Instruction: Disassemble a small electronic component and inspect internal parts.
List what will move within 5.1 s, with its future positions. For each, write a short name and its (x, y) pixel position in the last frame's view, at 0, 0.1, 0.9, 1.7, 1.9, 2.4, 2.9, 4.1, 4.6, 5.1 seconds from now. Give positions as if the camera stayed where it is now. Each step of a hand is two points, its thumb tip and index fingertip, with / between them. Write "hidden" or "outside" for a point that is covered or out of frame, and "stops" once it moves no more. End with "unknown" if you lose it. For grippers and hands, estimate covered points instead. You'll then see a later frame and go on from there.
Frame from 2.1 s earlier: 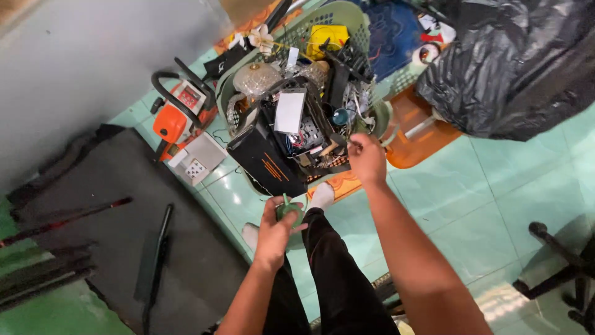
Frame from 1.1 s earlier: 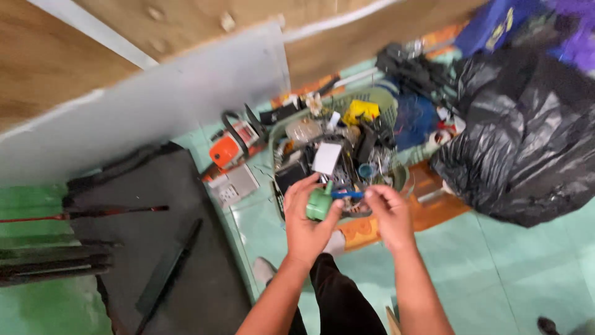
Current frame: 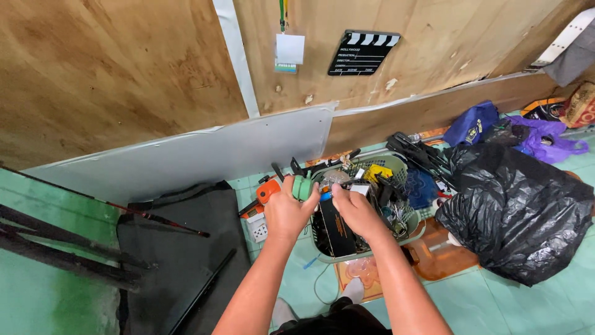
green plastic housing with spout: (302, 188) (306, 188) (315, 169) (323, 166) (325, 167) (325, 164) (325, 161) (325, 168) (319, 165) (335, 172)
blue screwdriver with white cap: (326, 196) (328, 195) (336, 181) (344, 180) (345, 181) (344, 179) (348, 175) (347, 186) (342, 179) (346, 189)
left hand: (318, 186)/(296, 181) (319, 187)/(300, 184) (329, 169)/(309, 164) (338, 169)/(318, 164) (341, 170)/(322, 161) (340, 168)/(321, 162) (340, 163)/(322, 160) (342, 174)/(328, 166) (334, 161)/(325, 169) (333, 170)/(327, 165)
right hand: (334, 189)/(340, 205) (336, 187)/(343, 209) (343, 169)/(347, 190) (353, 171)/(352, 183) (352, 174)/(348, 182) (356, 170)/(356, 184) (357, 178)/(358, 176) (360, 185)/(361, 185) (359, 178)/(363, 169) (352, 182)/(355, 172)

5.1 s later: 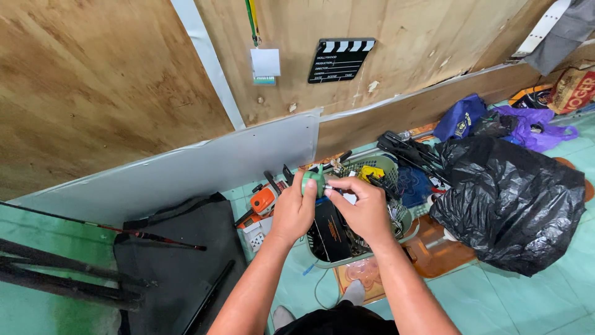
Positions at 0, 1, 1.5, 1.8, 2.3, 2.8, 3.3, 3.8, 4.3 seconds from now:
blue screwdriver with white cap: (324, 199) (331, 202) (327, 205) (330, 202) (340, 203) (342, 197) (338, 199) (326, 186) (345, 189)
left hand: (311, 181)/(307, 175) (317, 187)/(313, 178) (302, 182)/(314, 179) (302, 177)/(315, 174) (310, 178)/(315, 172) (316, 172)/(317, 165) (309, 172)/(314, 165) (290, 176)/(314, 181) (288, 170)/(318, 167)
right hand: (329, 191)/(331, 181) (334, 200)/(336, 191) (322, 203)/(324, 194) (326, 200)/(329, 189) (328, 199)/(331, 191) (330, 191)/(333, 184) (326, 189)/(327, 182) (313, 188)/(315, 171) (345, 172)/(346, 156)

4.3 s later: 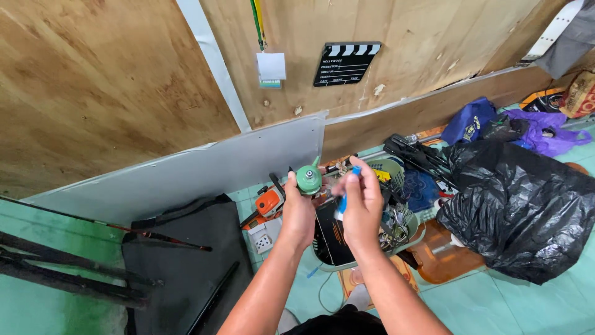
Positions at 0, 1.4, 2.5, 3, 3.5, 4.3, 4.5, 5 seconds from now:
green plastic housing with spout: (309, 179) (323, 187) (328, 171) (287, 170) (288, 173) (297, 170) stops
blue screwdriver with white cap: (348, 194) (359, 199) (354, 191) (340, 186) (321, 185) (314, 183) stops
left hand: (291, 174)/(321, 171) (323, 210)/(323, 171) (316, 185)/(311, 155) (267, 162)/(290, 159) (270, 162)/(291, 159) (282, 163)/(296, 160) (284, 164)/(295, 160) (287, 166)/(296, 160)
right hand: (348, 177)/(349, 160) (327, 210)/(329, 171) (324, 185)/(334, 155) (332, 191)/(343, 182) (320, 190)/(322, 179) (307, 182)/(310, 176) (305, 185)/(317, 181) (305, 185)/(314, 184)

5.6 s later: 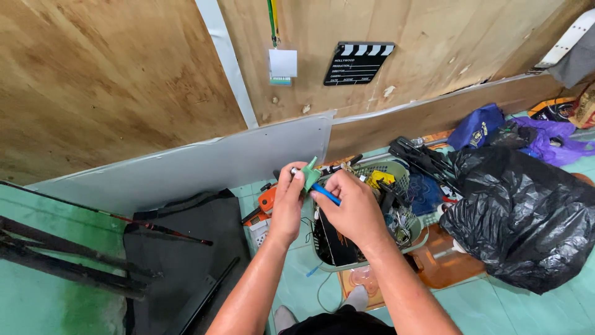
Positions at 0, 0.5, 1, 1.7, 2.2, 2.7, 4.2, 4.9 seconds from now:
green plastic housing with spout: (310, 177) (310, 176) (310, 175) (314, 179) (299, 183) (298, 184) (306, 180) (308, 183)
left hand: (298, 172)/(306, 166) (298, 171)/(307, 166) (299, 171)/(308, 165) (302, 175)/(309, 169) (283, 172)/(307, 175) (279, 173)/(302, 172) (293, 169)/(303, 161) (298, 174)/(303, 166)

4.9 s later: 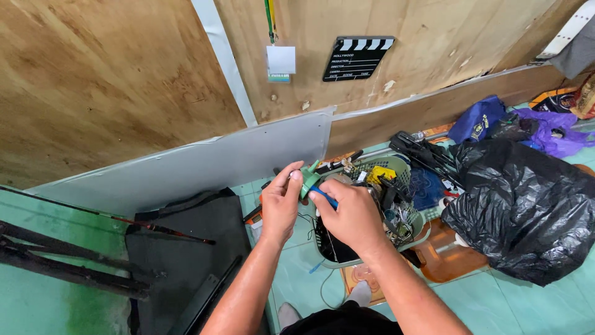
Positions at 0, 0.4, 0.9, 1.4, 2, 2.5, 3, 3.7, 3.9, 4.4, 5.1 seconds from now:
green plastic housing with spout: (309, 181) (310, 181) (309, 181) (302, 176) (300, 171) (295, 167) (287, 181) (292, 171) (294, 169) (295, 172) (302, 186)
blue screwdriver with white cap: (324, 196) (327, 196) (329, 196) (323, 191) (316, 185) (308, 191) (302, 197) (306, 192) (307, 192) (310, 193) (313, 209)
left hand: (298, 173)/(303, 164) (302, 177)/(303, 163) (298, 168)/(301, 153) (286, 159)/(299, 157) (284, 156)/(297, 155) (277, 149)/(290, 148) (274, 159)/(290, 163) (277, 150)/(294, 151) (277, 151)/(293, 147) (274, 154)/(292, 149) (284, 165)/(300, 164)
right hand: (312, 195)/(320, 193) (316, 196)/(317, 201) (314, 192)/(316, 189) (315, 184)/(314, 182) (307, 180)/(309, 182) (302, 176)/(306, 175) (300, 186)/(294, 200) (308, 179)/(302, 193) (307, 179)/(300, 188) (300, 184)/(300, 175) (312, 196)/(307, 206)

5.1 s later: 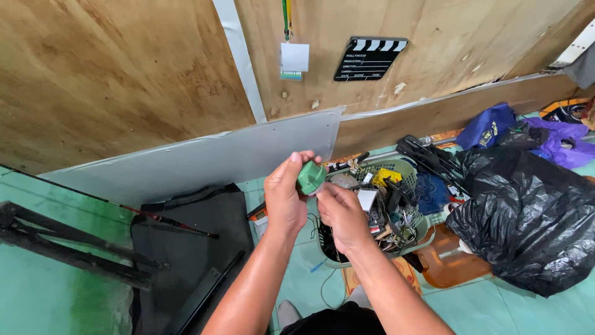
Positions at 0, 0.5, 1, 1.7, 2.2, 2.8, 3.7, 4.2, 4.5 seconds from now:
green plastic housing with spout: (311, 178) (307, 187) (320, 191) (326, 198) (312, 180) (292, 176) (295, 169) (304, 176) (306, 178)
blue screwdriver with white cap: (322, 200) (323, 211) hidden hidden (330, 199) (305, 198) (320, 188) (324, 198) hidden
left hand: (294, 156)/(310, 156) (311, 193)/(311, 166) (330, 196)/(327, 172) (349, 207)/(321, 172) (301, 167)/(300, 157) (277, 155)/(297, 157) (274, 154)/(291, 152) (285, 157)/(303, 157) (290, 158)/(304, 156)
right hand: (320, 189)/(314, 198) (324, 192)/(317, 206) (333, 197)/(324, 214) (340, 202)/(322, 194) (319, 193)/(320, 179) (298, 204)/(302, 183) (311, 189)/(317, 178) (310, 190)/(311, 183) (313, 192)/(307, 190)

